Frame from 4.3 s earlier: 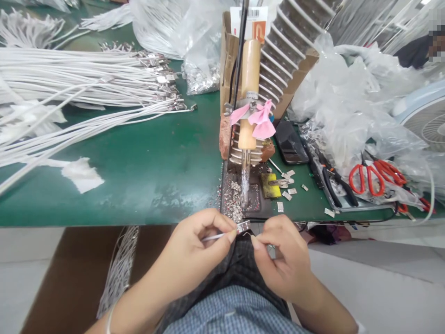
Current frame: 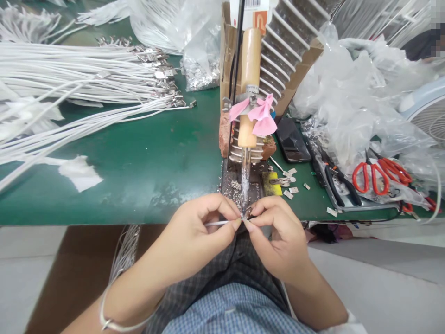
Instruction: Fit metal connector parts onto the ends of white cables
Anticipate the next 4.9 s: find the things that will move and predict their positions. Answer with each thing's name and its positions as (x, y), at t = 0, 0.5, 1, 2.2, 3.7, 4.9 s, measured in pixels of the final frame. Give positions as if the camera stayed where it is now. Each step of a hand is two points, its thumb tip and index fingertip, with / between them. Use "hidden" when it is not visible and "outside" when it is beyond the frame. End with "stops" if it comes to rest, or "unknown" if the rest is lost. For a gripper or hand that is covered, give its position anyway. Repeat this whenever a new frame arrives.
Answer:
white cable with metal connector: (221, 223) (222, 222) (221, 227) (220, 241) (222, 224) (226, 250)
left hand: (237, 222)/(237, 230) (238, 222)/(237, 230) (236, 227)/(236, 233) (231, 240)/(235, 251) (236, 223)/(233, 230) (231, 250)/(235, 262)
right hand: (250, 224)/(253, 229) (251, 225)/(254, 230) (249, 229)/(253, 234) (259, 243)/(252, 244) (253, 228)/(256, 231) (253, 252)/(249, 255)

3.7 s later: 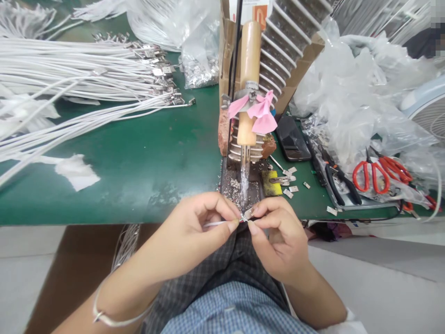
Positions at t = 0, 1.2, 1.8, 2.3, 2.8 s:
white cable with metal connector: (221, 224) (225, 250) (224, 237) (223, 222) (222, 223)
left hand: (236, 223)/(232, 229) (230, 249)/(234, 261) (229, 237)/(234, 245) (232, 220)/(235, 229) (232, 222)/(235, 232)
right hand: (252, 228)/(255, 230) (252, 251)/(248, 254) (255, 239)/(256, 242) (254, 226)/(255, 229) (254, 226)/(254, 228)

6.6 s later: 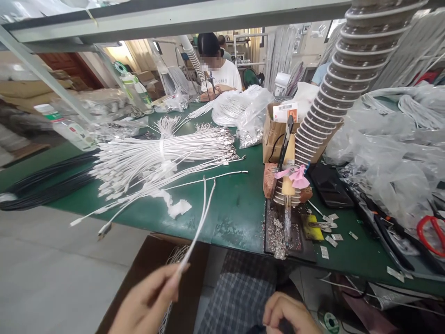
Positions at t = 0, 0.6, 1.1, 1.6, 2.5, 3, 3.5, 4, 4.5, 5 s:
pair of white cables with metal connectors: (188, 255) (229, 317) (257, 318) (262, 304) (262, 297) (270, 306) (273, 315) (273, 321) (266, 313) (261, 301)
left hand: (181, 276)/(184, 271) (220, 324)/(226, 290) (279, 317)/outside (283, 306)/(275, 333) (284, 296)/(272, 321) (290, 311)/(285, 327) (282, 319)/(282, 330) (293, 327)/outside (287, 310)/(292, 333) (279, 294)/(286, 312)

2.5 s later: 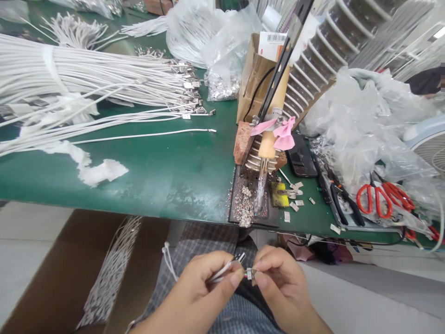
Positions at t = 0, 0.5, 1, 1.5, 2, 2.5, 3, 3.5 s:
pair of white cables with metal connectors: (218, 275) (227, 280) (229, 284) (228, 292) (221, 287) (217, 275) stops
left hand: (243, 269)/(227, 293) (247, 284)/(240, 297) (238, 289)/(236, 298) (248, 291)/(233, 310) (245, 281)/(246, 296) (237, 267)/(243, 281) (237, 266)/(243, 277) (233, 267)/(241, 276)
right hand: (258, 279)/(256, 275) (258, 286)/(257, 283) (246, 280)/(252, 285) (252, 286)/(249, 283) (257, 283)/(256, 277) (267, 270)/(262, 269) (260, 272)/(262, 275) (251, 296)/(252, 286)

